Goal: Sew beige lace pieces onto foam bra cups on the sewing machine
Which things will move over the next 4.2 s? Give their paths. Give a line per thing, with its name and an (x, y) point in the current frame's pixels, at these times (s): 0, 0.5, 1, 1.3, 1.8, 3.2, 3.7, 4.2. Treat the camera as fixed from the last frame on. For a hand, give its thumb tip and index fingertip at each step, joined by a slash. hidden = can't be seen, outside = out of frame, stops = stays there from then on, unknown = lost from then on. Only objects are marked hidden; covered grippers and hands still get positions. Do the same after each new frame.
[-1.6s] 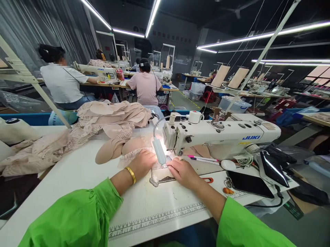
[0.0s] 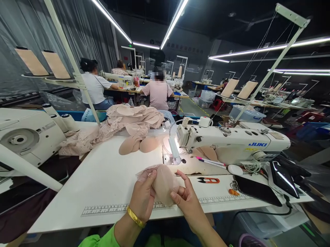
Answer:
beige lace-covered bra cup: (164, 184) (164, 184) (178, 201) (173, 193) (182, 184) (176, 176) (175, 170) (175, 168)
left hand: (158, 169)/(159, 168) (164, 168)/(164, 168) (169, 207)/(168, 206) (161, 183)/(167, 187) (166, 182)/(175, 182) (166, 170)/(168, 172) unknown
right hand: (172, 190)/(177, 172) (172, 192)/(178, 173) (181, 180)/(177, 180) (180, 164)/(176, 168) (185, 164)/(181, 168) (187, 166)/(186, 171) (188, 160)/(185, 164) (188, 159)/(183, 160)

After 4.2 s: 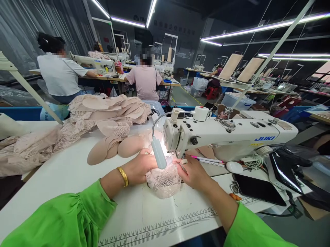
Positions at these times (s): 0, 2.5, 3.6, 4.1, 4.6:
beige lace-covered bra cup: (163, 178) (164, 172) (165, 173) (162, 171) (149, 146)
right hand: (180, 165)/(174, 165) (176, 165)/(176, 168) (174, 171)/(171, 173) (174, 172)/(171, 179) (173, 166)/(168, 166)

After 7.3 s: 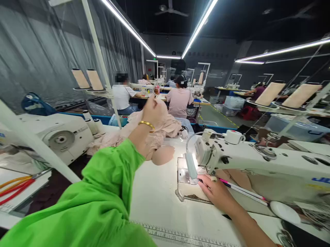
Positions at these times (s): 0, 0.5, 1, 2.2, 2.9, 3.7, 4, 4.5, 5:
beige lace-covered bra cup: hidden hidden hidden (167, 186) (172, 198) (170, 193) (172, 192) (186, 197) (183, 184)
beige lace cup piece: hidden hidden hidden (158, 180) (128, 170) stops
orange thread snips: (203, 183) (205, 185) (233, 216) hidden (242, 222) stops
right hand: (200, 181)/(196, 180) (200, 184)/(196, 182) (227, 213)/(222, 203) (213, 211)/(212, 199) (196, 211)/(194, 198) (185, 179)/(184, 188) (184, 180)/(185, 186) (192, 179)/(185, 185) (195, 189)/(189, 187)

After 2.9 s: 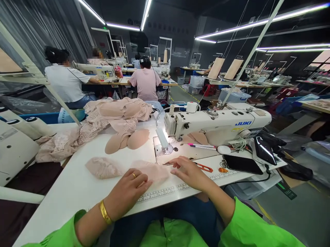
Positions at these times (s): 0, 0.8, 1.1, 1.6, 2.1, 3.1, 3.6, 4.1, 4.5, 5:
beige lace-covered bra cup: (150, 172) (149, 169) (150, 168) (162, 166) (157, 157) (146, 153) (146, 153) (147, 146) (144, 144) (148, 155)
left hand: (145, 182)/(154, 182) (139, 139)/(138, 137) (138, 137)/(133, 140) (158, 171)/(149, 173) (149, 157)/(147, 159) (161, 156)/(162, 160) (164, 155)/(165, 158) (164, 151)/(166, 153) (163, 148)/(163, 151) (162, 169)/(165, 164)
right hand: (171, 173)/(168, 165) (159, 154)/(160, 162) (159, 155)/(161, 160) (164, 151)/(160, 159) (166, 157)/(162, 158) (173, 155)/(168, 159) (173, 155)/(168, 158) (173, 153)/(170, 156) (173, 152)/(169, 154) (163, 155)/(166, 151)

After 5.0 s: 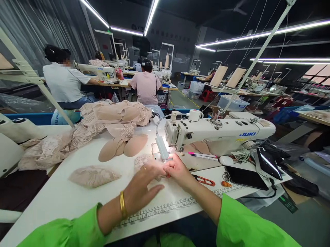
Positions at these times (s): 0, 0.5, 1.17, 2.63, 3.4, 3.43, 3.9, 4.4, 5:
beige lace-covered bra cup: (147, 165) (156, 183) (158, 189) (174, 187) (178, 183) (178, 183) (173, 176) (171, 173) (168, 169)
left hand: (162, 183)/(165, 178) (139, 176)/(140, 171) (153, 178)/(154, 171) (157, 181)/(164, 187) (166, 184)/(170, 185) (166, 184)/(170, 185) (156, 174)/(162, 176) (158, 172)/(161, 172) (156, 165)/(161, 166)
right hand: (163, 167)/(166, 161) (174, 188)/(176, 181) (167, 190)/(168, 174) (174, 166)/(168, 170) (179, 163)/(173, 168) (179, 163)/(173, 168) (178, 163)/(172, 167) (180, 163)/(177, 169) (180, 158)/(175, 162)

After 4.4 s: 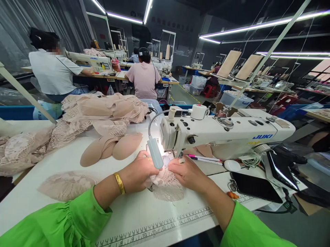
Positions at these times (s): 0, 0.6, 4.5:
beige lace-covered bra cup: (167, 182) (163, 176) (162, 171)
left hand: (151, 180)/(154, 181) (149, 171)/(156, 172) (154, 171)/(156, 171)
right hand: (178, 169)/(174, 176) (178, 163)/(172, 167) (174, 165)/(172, 167)

